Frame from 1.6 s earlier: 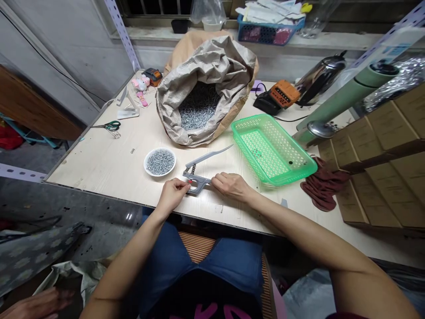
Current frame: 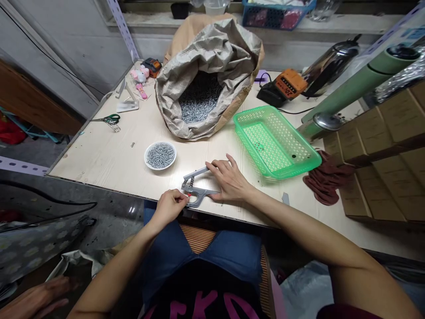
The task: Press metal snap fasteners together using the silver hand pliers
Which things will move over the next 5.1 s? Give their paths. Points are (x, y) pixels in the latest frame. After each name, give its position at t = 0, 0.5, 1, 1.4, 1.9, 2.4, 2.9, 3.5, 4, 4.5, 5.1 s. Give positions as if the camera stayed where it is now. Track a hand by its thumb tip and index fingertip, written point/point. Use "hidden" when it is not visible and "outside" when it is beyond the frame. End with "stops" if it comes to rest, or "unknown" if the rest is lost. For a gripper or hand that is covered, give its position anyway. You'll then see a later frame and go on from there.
left hand: (189, 197)/(188, 202) (188, 197)/(186, 202) (188, 198)/(187, 203) (188, 197)/(186, 203) (173, 194)/(172, 192) (164, 198)/(167, 198) (201, 188)/(204, 180) (197, 186)/(199, 184) (199, 184)/(198, 172) (181, 191)/(178, 194) (182, 190)/(180, 195)
right hand: (208, 195)/(205, 163) (208, 195)/(208, 164) (207, 195)/(209, 164) (207, 195)/(206, 166) (206, 190)/(203, 169) (207, 191)/(205, 183) (206, 192)/(205, 184) (212, 187)/(216, 189) (213, 191)/(218, 184) (208, 198)/(207, 168) (201, 191)/(202, 173)

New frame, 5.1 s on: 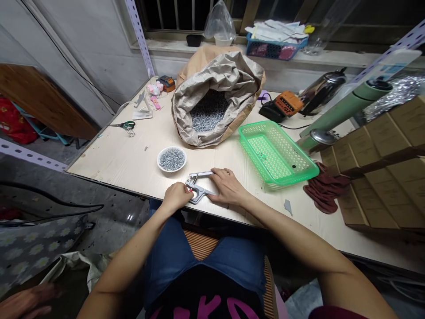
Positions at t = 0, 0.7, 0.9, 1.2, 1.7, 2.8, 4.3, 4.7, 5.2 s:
left hand: (189, 193)/(187, 197) (186, 189)/(184, 193) (188, 186)/(184, 189) (177, 179)/(176, 176) (165, 171)/(165, 170) (173, 157)/(171, 157) unknown
right hand: (208, 195)/(208, 178) (217, 192)/(209, 180) (215, 188)/(211, 179) (182, 161)/(179, 159) (173, 158)/(173, 159) (175, 160)/(175, 157) (254, 161)/(256, 163) (265, 170)/(266, 172) (205, 189)/(198, 166)

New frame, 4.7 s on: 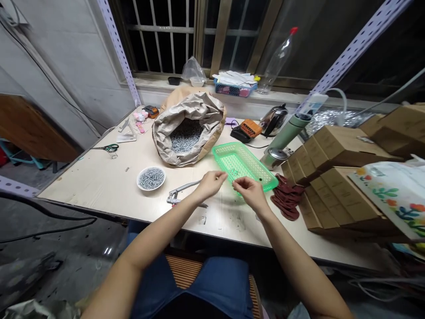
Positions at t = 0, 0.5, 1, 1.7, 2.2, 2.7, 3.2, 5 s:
silver hand pliers: (178, 197) (178, 200) (183, 202) (182, 203) (182, 199) (180, 204) (181, 204) (181, 209)
left hand: (228, 174)/(228, 175) (158, 191)/(161, 194) (164, 205)/(163, 206) (174, 208)/(171, 214) (166, 203)/(164, 209) (172, 209)/(168, 218) (173, 211)/(170, 221) (147, 214)/(159, 213)
right hand: (231, 182)/(233, 184) (181, 204)/(174, 182) (196, 205)/(185, 179) (195, 206)/(190, 188) (194, 191)/(187, 184) (192, 193)/(185, 181) (185, 180)/(186, 182) (196, 212)/(187, 193)

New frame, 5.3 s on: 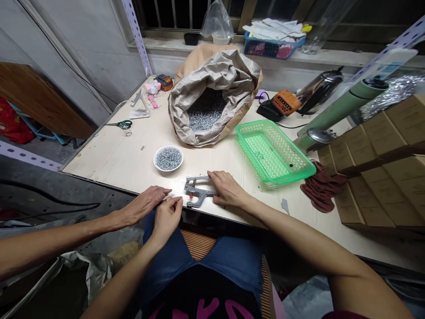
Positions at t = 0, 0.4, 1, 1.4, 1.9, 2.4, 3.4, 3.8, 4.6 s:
right hand: (214, 194)/(206, 172) (211, 183)/(210, 171) (211, 181)/(210, 179) (208, 187)/(204, 171) (210, 193)/(213, 188) (211, 190)/(216, 190) (204, 198)/(202, 196) (269, 157)/(265, 159) (305, 139)/(300, 142)

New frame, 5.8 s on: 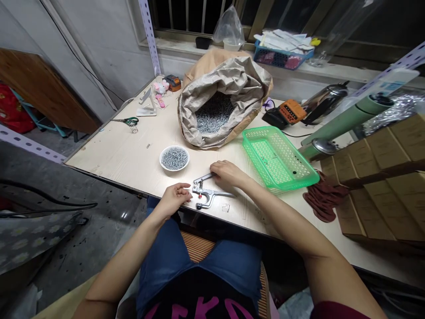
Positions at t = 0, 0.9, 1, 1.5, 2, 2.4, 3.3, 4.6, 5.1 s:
left hand: (195, 194)/(190, 186) (200, 202)/(195, 192) (199, 202)/(195, 192) (202, 202)/(195, 183) (203, 204)/(190, 177) (203, 204)/(191, 179) (204, 203)/(195, 181) (224, 197)/(222, 194) (225, 202)/(224, 190)
right hand: (215, 176)/(212, 175) (219, 176)/(215, 171) (219, 176)/(215, 165) (223, 176)/(229, 159) (223, 177)/(229, 161) (223, 176)/(226, 166) (225, 204)/(222, 179) (232, 199)/(231, 196) (229, 203)/(230, 191)

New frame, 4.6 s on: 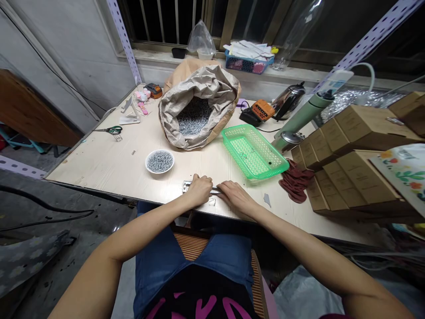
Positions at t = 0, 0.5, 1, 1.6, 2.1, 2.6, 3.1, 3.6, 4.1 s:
left hand: (211, 192)/(209, 190) (212, 197)/(210, 186) (186, 199)/(184, 202) (192, 171)/(193, 174) (194, 149)/(197, 149) (169, 161)/(171, 163) (192, 196)/(187, 187) (195, 200)/(188, 191) (195, 201)/(192, 192)
right hand: (218, 193)/(217, 191) (216, 197)/(215, 186) (206, 199)/(209, 194) (208, 192)/(211, 192) (211, 191)/(213, 193) (211, 191)/(212, 193) (211, 192)/(213, 194) (214, 196)/(214, 195) (214, 196)/(215, 196)

